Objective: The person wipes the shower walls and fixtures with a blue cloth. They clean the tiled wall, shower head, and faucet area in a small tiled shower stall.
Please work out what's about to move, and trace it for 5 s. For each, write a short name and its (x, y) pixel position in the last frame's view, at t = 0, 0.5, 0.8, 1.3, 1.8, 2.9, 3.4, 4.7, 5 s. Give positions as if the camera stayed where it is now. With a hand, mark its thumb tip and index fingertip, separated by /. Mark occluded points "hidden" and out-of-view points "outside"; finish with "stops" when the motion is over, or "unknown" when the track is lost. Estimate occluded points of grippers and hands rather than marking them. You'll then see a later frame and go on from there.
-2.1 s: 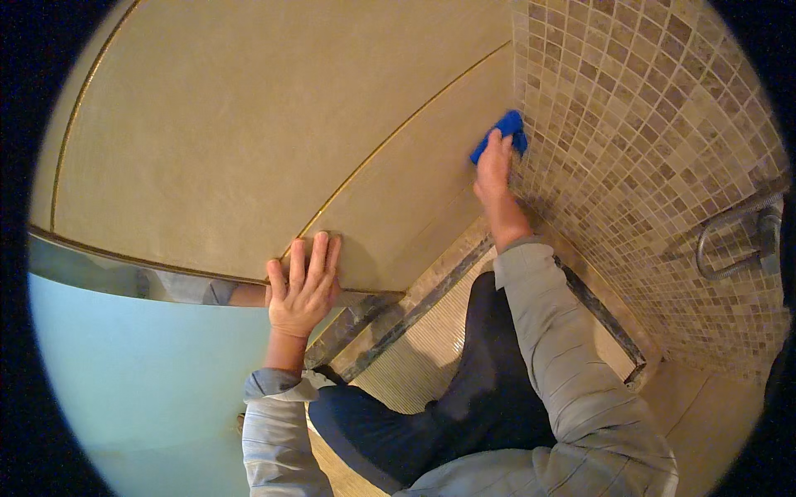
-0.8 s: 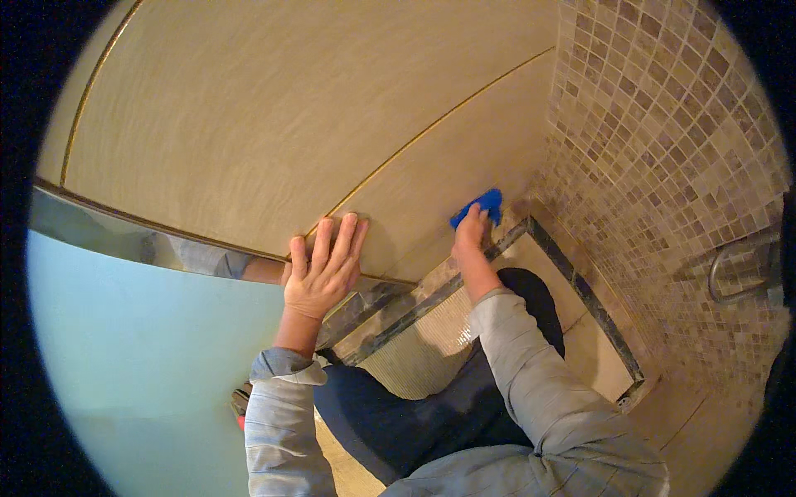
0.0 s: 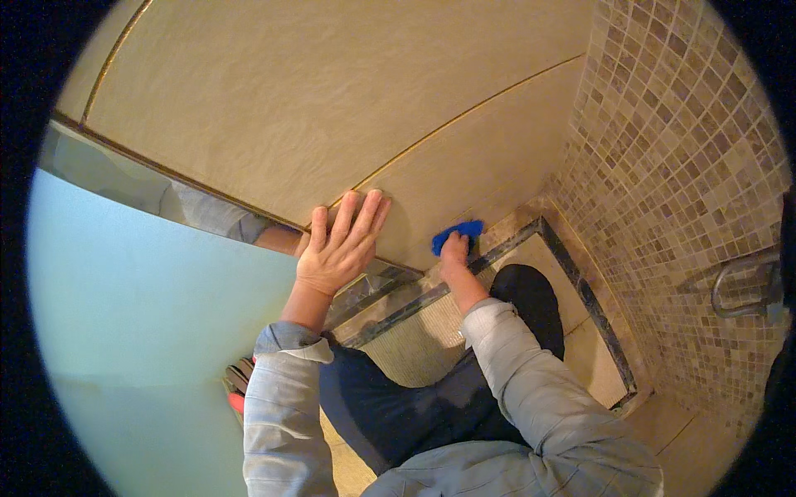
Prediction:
blue cloth: (458, 234) (399, 264) (385, 258) (401, 264) (402, 233) (314, 234) (357, 251) (318, 253) (394, 247)
left hand: (367, 231)/(383, 201) (365, 234)/(379, 204) (365, 235)/(379, 204) (363, 234)/(379, 204) (368, 236)/(382, 202) (381, 321)/(372, 311) (400, 330)/(394, 328) (406, 327)/(400, 320) (402, 327)/(395, 318)
right hand: (451, 230)/(452, 230) (400, 261)/(396, 260) (378, 256)/(363, 255) (400, 259)/(403, 255) (378, 257)/(399, 229) (320, 250)/(307, 243) (372, 278)/(356, 261) (340, 273)/(335, 264) (414, 251)/(416, 247)

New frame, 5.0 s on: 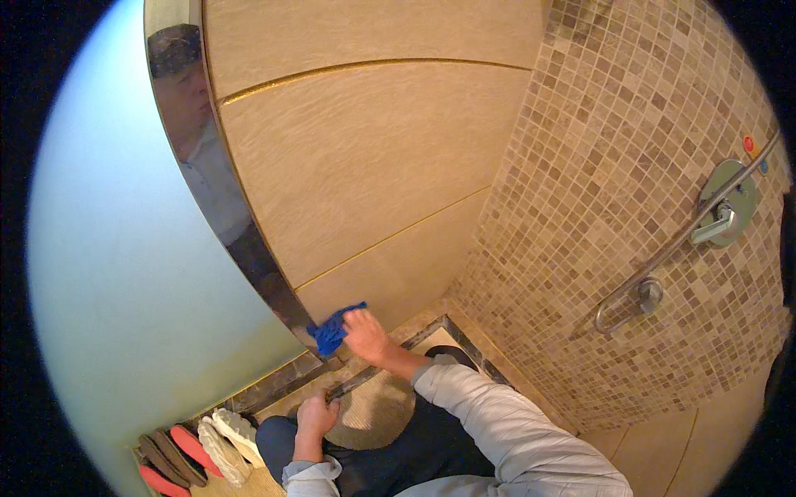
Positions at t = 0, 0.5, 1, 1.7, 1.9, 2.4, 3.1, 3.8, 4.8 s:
blue cloth: (332, 329) (430, 187) (376, 304) (415, 321) (425, 321) (440, 319) (464, 346) (434, 442) outside
left hand: (337, 402)/(327, 396) (342, 402)/(333, 395) (344, 403)/(335, 393) (350, 413)/(339, 404) (350, 415)/(340, 406) (356, 412)/(344, 403) (387, 428)/(377, 416) (417, 489)/(404, 483) outside
right hand: (350, 334)/(351, 331) (419, 218)/(426, 204) (383, 323)/(383, 314) (413, 326)/(418, 323) (428, 322)/(425, 318) (443, 321)/(438, 319) (477, 349)/(466, 341) (452, 430)/(439, 432) outside

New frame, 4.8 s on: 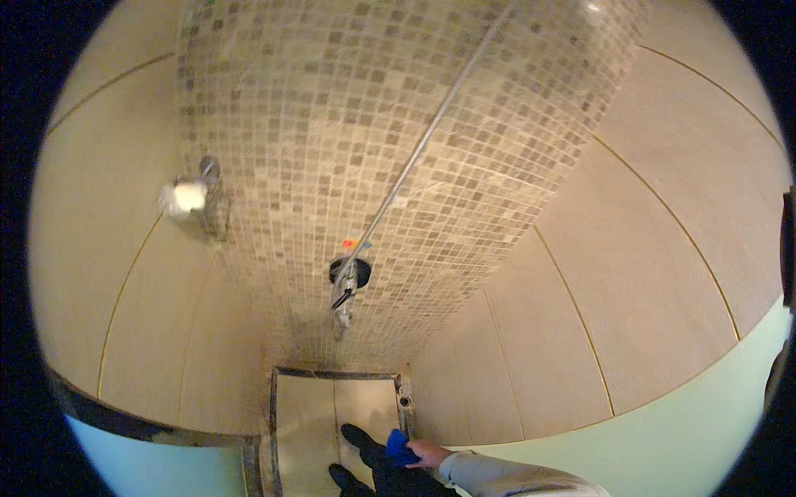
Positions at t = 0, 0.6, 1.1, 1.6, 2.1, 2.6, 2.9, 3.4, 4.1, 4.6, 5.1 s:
blue cloth: (399, 449) (419, 457) (413, 451) (421, 445) (414, 429) (364, 376) (323, 283) (306, 189) (241, 220) (297, 220) (228, 225)
left hand: (367, 488)/(362, 486) outside outside (350, 466)/(333, 466) (338, 448)/(329, 446) (343, 385)/(339, 379) (302, 345)/(302, 333) (280, 304)/(275, 285) (259, 320)/(254, 306) (267, 319)/(263, 309) (252, 339)/(250, 329)
right hand: (406, 459)/(405, 450) (422, 459)/(424, 462) (417, 454)/(420, 458) (425, 448)/(426, 451) (416, 431)/(411, 434) (374, 379)/(372, 373) (333, 291)/(334, 279) (309, 221)/(303, 195) (228, 249)/(213, 234) (287, 252)/(277, 230) (218, 255)/(210, 239)

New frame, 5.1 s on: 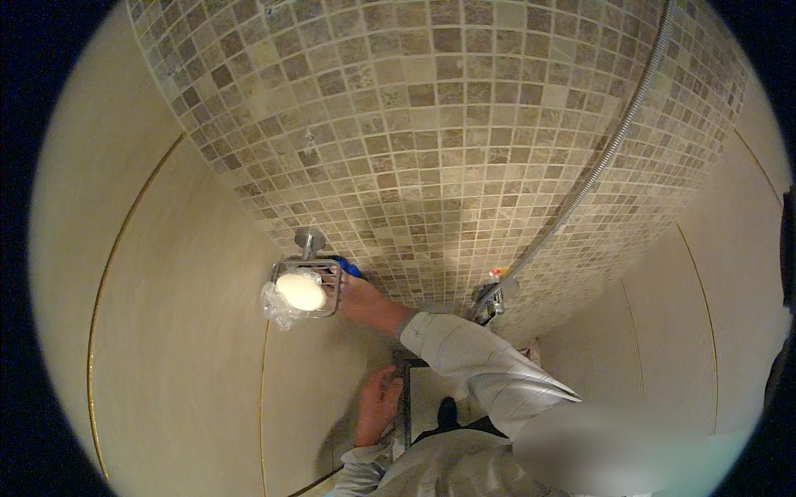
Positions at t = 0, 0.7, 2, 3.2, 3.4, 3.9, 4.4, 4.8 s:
blue cloth: (341, 268) (402, 238) (480, 261) (513, 272) (520, 261) (518, 273) (559, 266) (609, 224)
left hand: (398, 383)/(392, 371) (417, 371)/(413, 360) (406, 374)/(403, 361) (432, 367)/(431, 355) (434, 368)/(433, 356) (453, 332)/(452, 301) (482, 228)/(487, 195) (477, 230)/(480, 199)
right hand: (339, 303)/(325, 289) (400, 279)/(381, 256) (455, 279)/(481, 257) (508, 274)/(528, 266) (509, 264)/(528, 259) (521, 274)/(539, 273) (548, 263)/(567, 269) (572, 230)/(602, 227)

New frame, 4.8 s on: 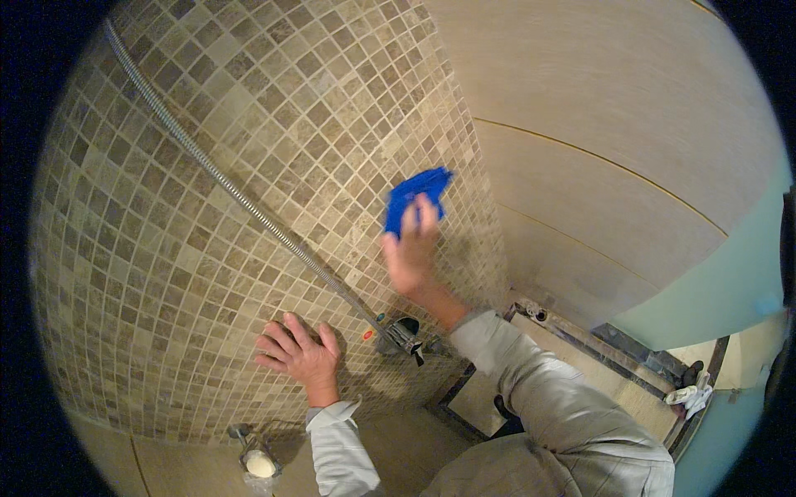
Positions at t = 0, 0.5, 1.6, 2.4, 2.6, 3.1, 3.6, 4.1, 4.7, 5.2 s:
blue cloth: (414, 198) (392, 232) (482, 204) (465, 255) (423, 266) (447, 281) (456, 268) (479, 199) (431, 249) (447, 272)
left hand: (319, 325)/(284, 315) (321, 325)/(285, 315) (323, 327)/(287, 319) (326, 322)/(290, 313) (325, 326)/(289, 317) (328, 325)/(289, 316) (325, 326)/(285, 320) (333, 331)/(291, 328) (367, 355)/(346, 352) (386, 349)/(372, 349)
right hand: (388, 240)/(410, 207) (372, 276)/(386, 237) (469, 208)/(485, 200) (443, 253)/(459, 253) (409, 279)/(431, 263) (429, 275)/(436, 283) (443, 280)/(462, 267) (471, 216)/(484, 190) (427, 284)/(422, 264) (439, 297)/(436, 283)

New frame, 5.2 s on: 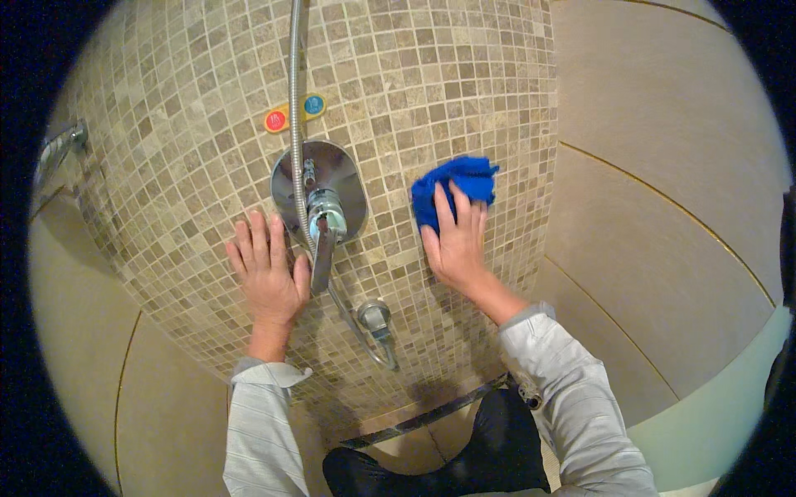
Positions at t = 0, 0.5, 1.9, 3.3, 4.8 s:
blue cloth: (453, 188) (476, 212) (510, 191) (449, 164) (533, 223)
left hand: (298, 255)/(275, 216) (305, 263)/(277, 232) (305, 272)/(272, 236) stops
right hand: (421, 231)/(429, 190) (452, 246)/(459, 213) (481, 225)/(492, 193) (429, 206)/(429, 169) (510, 242)/(531, 217)

